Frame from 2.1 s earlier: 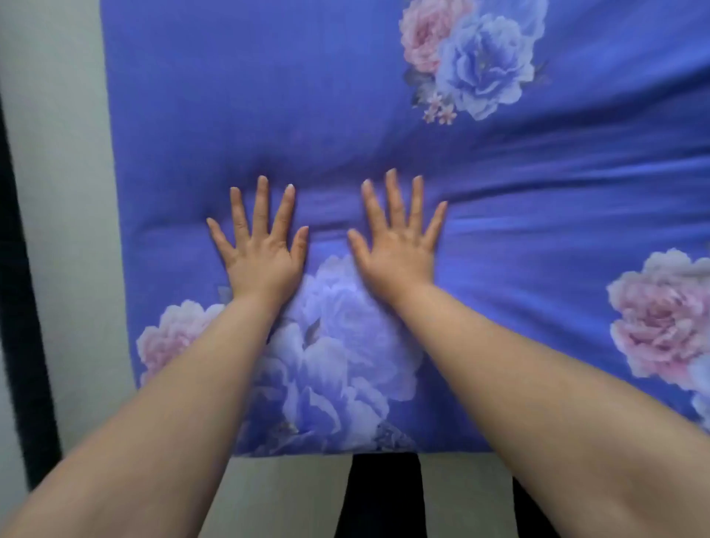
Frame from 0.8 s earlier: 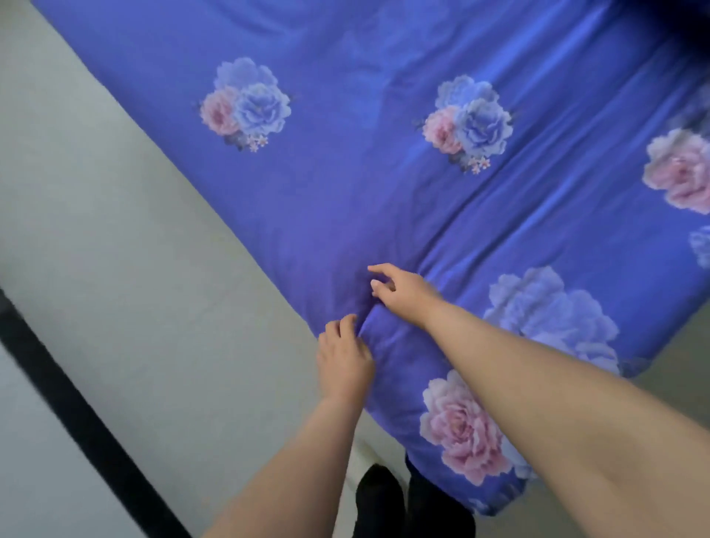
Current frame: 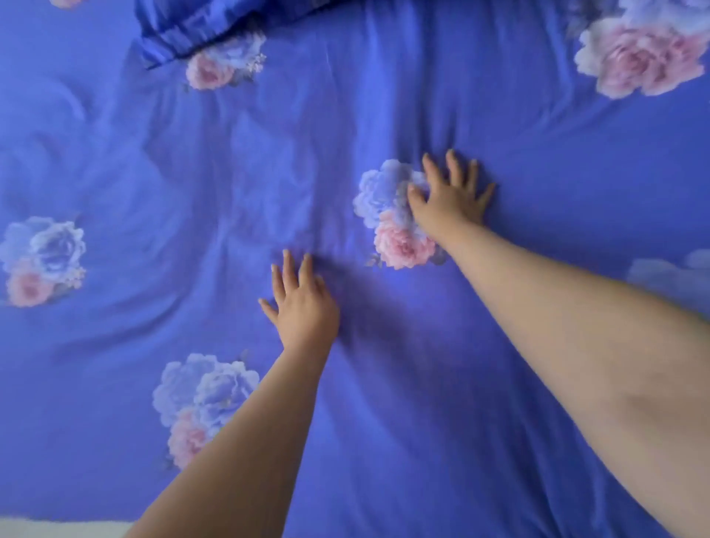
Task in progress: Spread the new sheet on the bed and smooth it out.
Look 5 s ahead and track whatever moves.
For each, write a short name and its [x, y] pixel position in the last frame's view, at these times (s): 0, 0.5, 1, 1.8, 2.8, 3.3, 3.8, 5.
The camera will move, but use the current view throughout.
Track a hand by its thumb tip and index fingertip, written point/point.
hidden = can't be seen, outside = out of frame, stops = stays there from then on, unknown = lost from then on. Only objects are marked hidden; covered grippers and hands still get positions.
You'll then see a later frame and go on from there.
blue floral bed sheet: [355, 277] [253, 240] [200, 272] [46, 278] outside outside outside outside
left hand: [313, 278]/[302, 253] [216, 212]/[204, 185] [208, 231]/[209, 198] outside outside outside outside outside
right hand: [410, 190]/[425, 160] [361, 158]/[382, 139] [114, 404]/[130, 396] outside outside outside outside outside

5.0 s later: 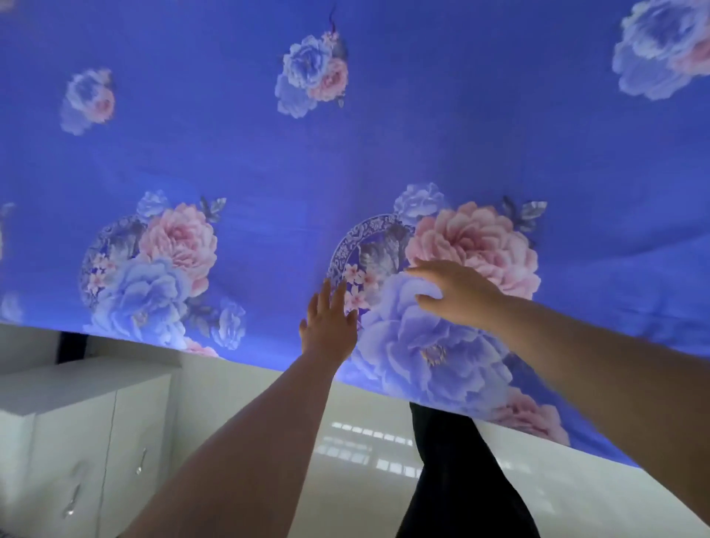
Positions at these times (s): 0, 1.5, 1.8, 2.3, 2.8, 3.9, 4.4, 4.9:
blue floral bed sheet: [366, 200] [107, 170] [162, 139] outside stops
blue pillow with large flowers: hidden hidden outside outside outside [261, 17] [170, 118] [54, 156]
left hand: [352, 309]/[340, 279] [143, 293]/[143, 276] [186, 194]/[179, 171] [267, 131]/[260, 83] [267, 132]/[261, 82] [156, 95]/[140, 102] outside outside
right hand: [418, 297]/[407, 268] [145, 283]/[166, 289] [247, 130]/[253, 101] [285, 70]/[311, 78] outside [177, 85]/[201, 113] [73, 112]/[120, 129] outside

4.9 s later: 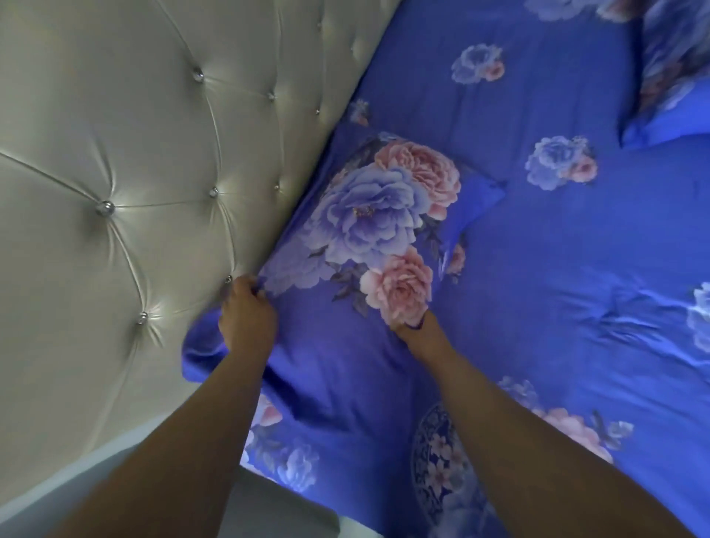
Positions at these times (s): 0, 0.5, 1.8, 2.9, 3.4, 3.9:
blue pillow with large flowers: [349, 277] [335, 281] [329, 241] stops
blue pillow with floral medallion: [677, 72] [677, 72] outside [626, 225] [571, 272] [548, 173]
left hand: [257, 293]/[255, 286] [406, 275]/[397, 255] [542, 253]/[537, 206] [592, 238]/[555, 246] [568, 308]/[556, 312] [553, 111]/[533, 113]
right hand: [385, 318]/[398, 308] [451, 310]/[465, 296] [651, 130]/[644, 136] [534, 335]/[541, 341] [700, 311]/outside [701, 212]/[691, 215]

